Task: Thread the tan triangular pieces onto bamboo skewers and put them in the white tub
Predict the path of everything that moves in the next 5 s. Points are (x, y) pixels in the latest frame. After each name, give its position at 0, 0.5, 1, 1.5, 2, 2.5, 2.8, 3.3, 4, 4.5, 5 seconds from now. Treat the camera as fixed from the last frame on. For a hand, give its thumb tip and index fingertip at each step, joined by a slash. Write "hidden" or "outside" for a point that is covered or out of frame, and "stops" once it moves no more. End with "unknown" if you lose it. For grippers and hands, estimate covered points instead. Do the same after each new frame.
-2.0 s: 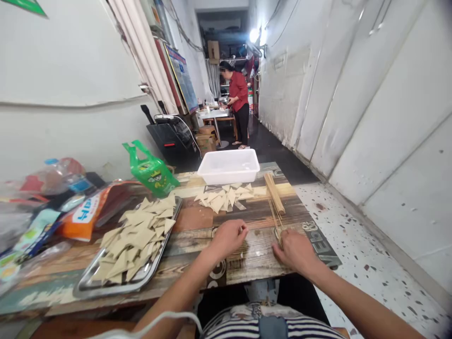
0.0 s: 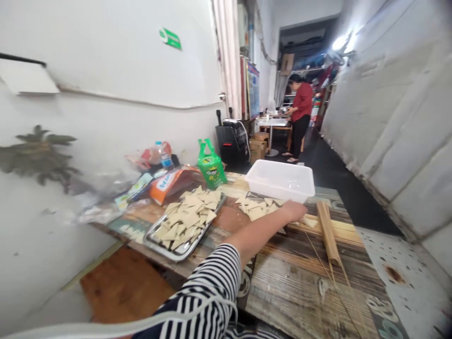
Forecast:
bamboo skewer: (318, 256) (318, 256) (291, 271) (282, 252) (284, 246) (285, 252) (287, 251) (287, 252) (288, 252) (289, 252) (293, 249)
tan triangular piece: hidden (283, 197) (264, 215) (269, 209) (269, 211) (269, 217) (270, 215) (272, 215) (275, 221) (279, 224) (291, 235)
left hand: (305, 220)/(305, 217) (287, 199)/(286, 193) (266, 215)/(266, 212) (269, 210)/(270, 206) (264, 210)/(264, 209) (266, 214)/(268, 214) (267, 215)/(268, 214) (268, 215)/(270, 214) (272, 217)/(272, 218) (277, 220)/(276, 221) (287, 226)/(287, 228)

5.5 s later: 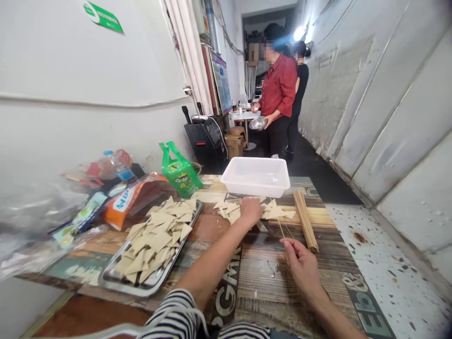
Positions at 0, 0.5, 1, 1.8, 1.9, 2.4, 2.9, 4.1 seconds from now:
bamboo skewer: (283, 234) (285, 233) (292, 228) (293, 229) (294, 229) (293, 230) (295, 230) (271, 247)
tan triangular piece: (276, 213) (278, 212) (288, 209) (290, 218) (291, 218) (290, 218) (292, 219) (264, 236)
left hand: (264, 208)/(263, 208) (268, 211)/(271, 209) (267, 209)/(269, 208) (270, 210)/(271, 207) (271, 215)/(272, 207) (271, 221)/(272, 218) (272, 221)/(275, 219) (242, 206)/(239, 203)
right hand: (285, 242)/(280, 242) (286, 241)/(281, 241) (293, 236)/(288, 237) (294, 236)/(289, 238) (295, 236)/(289, 238) (294, 237)/(289, 239) (296, 239)/(291, 239) (274, 255)/(270, 258)

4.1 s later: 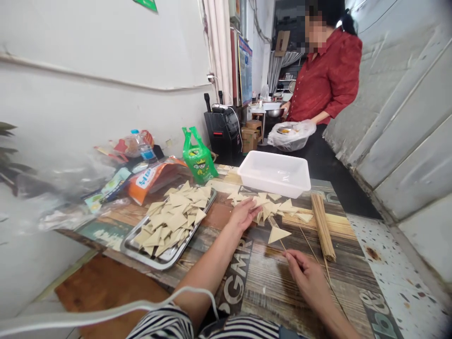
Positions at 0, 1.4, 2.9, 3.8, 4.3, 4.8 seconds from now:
bamboo skewer: (284, 248) (283, 249) (307, 236) (283, 247) (286, 246) (286, 245)
tan triangular piece: (278, 234) (277, 237) (305, 223) (277, 235) (281, 232) (280, 233)
tan triangular piece: (260, 200) (261, 204) hidden (258, 196) (252, 195) (246, 196)
left hand: (256, 201)/(254, 198) (256, 203)/(257, 202) (287, 212)/(287, 212) (255, 196)/(255, 198) (252, 193)/(252, 193) (252, 196)/(252, 194)
right hand: (287, 255)/(281, 258) (286, 257)/(279, 257) (309, 244)/(302, 242) (287, 257)/(280, 257) (290, 256)/(284, 254) (289, 256)/(283, 255)

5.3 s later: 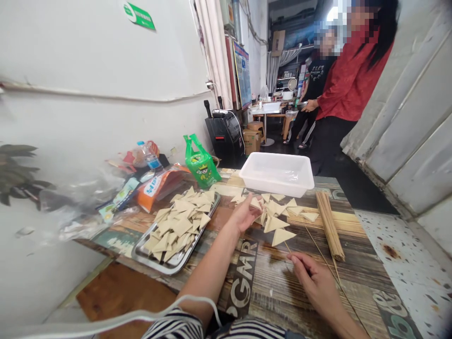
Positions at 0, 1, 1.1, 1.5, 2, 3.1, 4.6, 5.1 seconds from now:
tan triangular piece: (256, 202) (259, 202) (259, 202) (260, 202) (263, 203) (270, 208) hidden hidden
left hand: (251, 193)/(261, 197) (255, 200)/(255, 200) (255, 200)/(254, 200) (256, 200)/(256, 199) (260, 201)/(257, 201) (267, 206)/(269, 205) (252, 216)/(254, 206) (259, 220)/(262, 213)

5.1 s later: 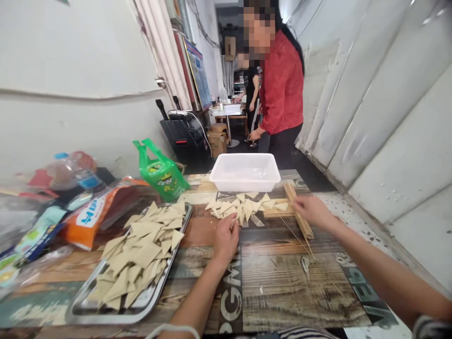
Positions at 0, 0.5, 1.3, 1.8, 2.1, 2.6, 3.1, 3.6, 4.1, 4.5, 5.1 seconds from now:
bamboo skewer: (295, 235) (298, 236) (316, 253) (317, 255) (303, 241) (271, 239) (261, 238) (260, 237) (261, 237) (262, 236) (268, 232)
tan triangular piece: hidden hidden hidden (271, 212) (269, 201) (240, 202) (237, 205) (237, 205) (242, 206) (247, 208) (259, 216)
left hand: (238, 221)/(240, 214) (280, 209)/(280, 208) (276, 222)/(281, 213) (271, 220)/(273, 215) (269, 206)/(272, 204) (237, 200)/(239, 198) (233, 204)/(235, 204) (234, 204)/(236, 203) (237, 206)/(239, 205) (243, 208)/(244, 208) (257, 213)/(258, 212)
right hand: (290, 206)/(295, 215) (320, 258)/(313, 261) (329, 272)/(331, 279) (325, 268)/(329, 276) (308, 248)/(308, 253) (266, 236)/(260, 227) (268, 244)/(261, 237) (267, 244)/(260, 237) (267, 244)/(260, 238) (267, 243)/(261, 239) (268, 234)/(265, 239)

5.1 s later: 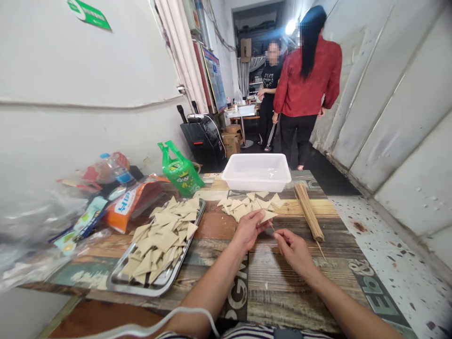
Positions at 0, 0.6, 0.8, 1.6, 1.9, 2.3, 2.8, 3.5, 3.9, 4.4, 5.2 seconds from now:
bamboo skewer: (274, 231) (288, 219) (284, 221) (275, 234) (272, 235) (273, 235) (272, 235) (272, 235) (272, 235) stops
tan triangular piece: (268, 216) (282, 201) (280, 202) (263, 220) (261, 224) (262, 223) (262, 224) (262, 224) (263, 223) (263, 222) (267, 220)
tan triangular piece: hidden hidden hidden (241, 198) (242, 198) (243, 198) (242, 198) (243, 199) (247, 200) (249, 199) (264, 210)
left hand: (265, 212)/(266, 212) (266, 208)/(269, 209) (264, 212)/(269, 208) (238, 196)/(240, 197) (238, 195)/(241, 197) (239, 194)/(241, 197) (239, 195)/(241, 197) (240, 195)/(242, 197) (244, 196)/(245, 199) (246, 196)/(245, 197) (258, 205)/(261, 206)
right hand: (276, 233)/(274, 238) (290, 221)/(285, 224) (289, 223)/(283, 226) (277, 239)/(272, 239) (276, 241)/(271, 241) (276, 241)/(271, 241) (276, 241)/(270, 241) (276, 242)/(270, 242) (276, 241)/(271, 242) (276, 241)/(271, 242) (278, 239)/(272, 237)

